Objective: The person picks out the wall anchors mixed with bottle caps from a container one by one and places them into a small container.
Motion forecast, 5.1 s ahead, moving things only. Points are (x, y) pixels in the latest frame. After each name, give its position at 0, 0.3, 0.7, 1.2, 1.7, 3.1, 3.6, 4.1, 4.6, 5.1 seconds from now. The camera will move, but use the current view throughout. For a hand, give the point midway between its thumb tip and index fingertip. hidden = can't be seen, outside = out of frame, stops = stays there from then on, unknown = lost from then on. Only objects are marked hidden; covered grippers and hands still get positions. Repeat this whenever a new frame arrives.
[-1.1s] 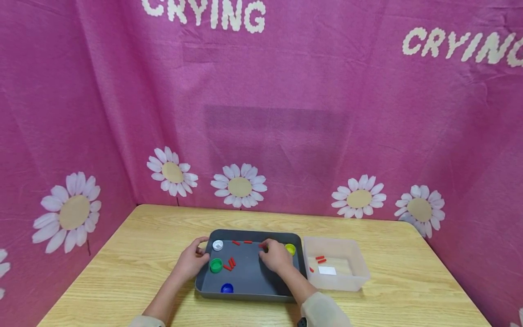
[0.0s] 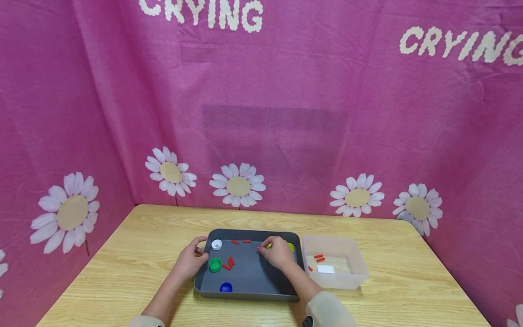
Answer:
red wall anchor: (259, 249) (262, 245) (263, 242) (270, 237) (283, 235) (322, 245) (324, 250) (323, 254) (323, 255) hidden
right hand: (264, 246) (265, 244) (267, 240) (274, 236) (286, 234) (324, 244) (327, 249) stops

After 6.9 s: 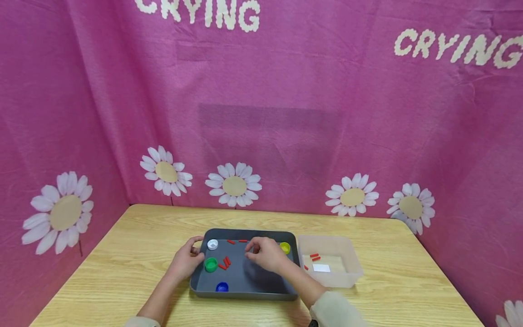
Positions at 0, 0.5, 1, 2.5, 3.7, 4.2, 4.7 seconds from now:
red wall anchor: (229, 261) (229, 261) (228, 261) (234, 258) (258, 248) (273, 245) (293, 243)
right hand: (250, 250) (239, 256) (234, 256) (238, 256) (261, 245) (276, 243) (294, 241)

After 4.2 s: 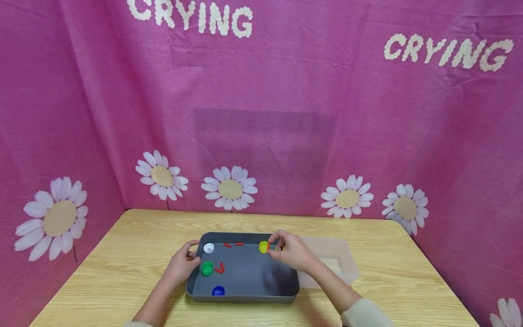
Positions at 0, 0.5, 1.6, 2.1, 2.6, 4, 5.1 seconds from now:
red wall anchor: (269, 247) (288, 245) (318, 251) (320, 252) (316, 260) stops
right hand: (272, 245) (290, 243) (320, 248) (322, 248) (320, 246) (271, 248) (238, 262)

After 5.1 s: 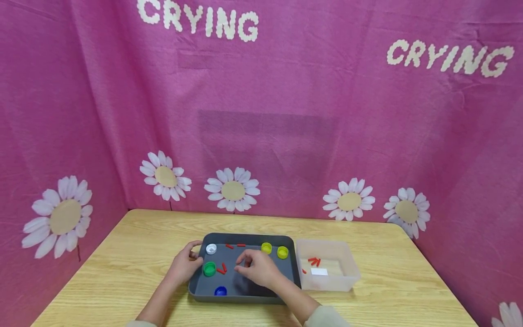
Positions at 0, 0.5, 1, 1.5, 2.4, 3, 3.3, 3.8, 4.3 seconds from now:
red wall anchor: (225, 267) (225, 267) (224, 267) (224, 267) (225, 267) (233, 263) (236, 261) (245, 257) (258, 255)
right hand: (241, 263) (231, 265) (231, 263) (230, 263) (234, 266) (241, 262) (244, 260) (254, 256) (265, 254)

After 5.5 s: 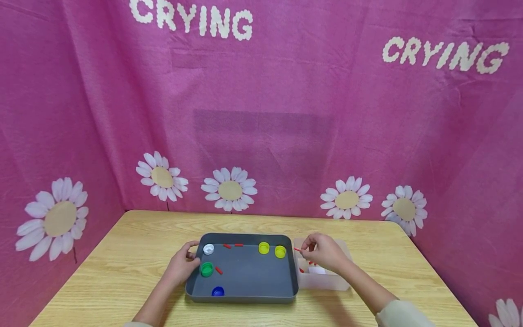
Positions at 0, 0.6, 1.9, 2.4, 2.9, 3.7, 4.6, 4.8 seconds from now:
red wall anchor: (298, 250) (307, 258) (308, 270) stops
right hand: (304, 249) (312, 256) (306, 248) (290, 248) (272, 251) (241, 259) (224, 266) (223, 267)

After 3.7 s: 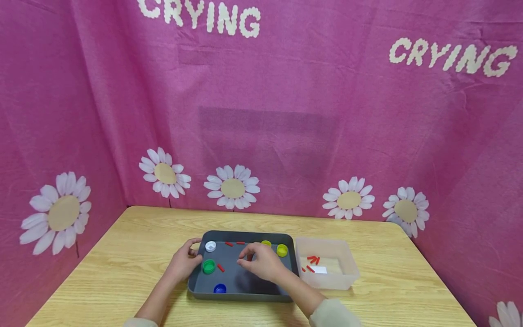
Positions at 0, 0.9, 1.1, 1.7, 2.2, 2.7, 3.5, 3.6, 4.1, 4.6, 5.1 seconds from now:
red wall anchor: (221, 268) (221, 268) (221, 268) (220, 268) (222, 267) (231, 259) (255, 253) (256, 252) (272, 247) (291, 245) (307, 249)
right hand: (243, 257) (227, 264) (225, 265) (227, 266) (231, 263) (239, 257) (260, 251) (263, 250) (277, 247) (295, 244) (311, 248)

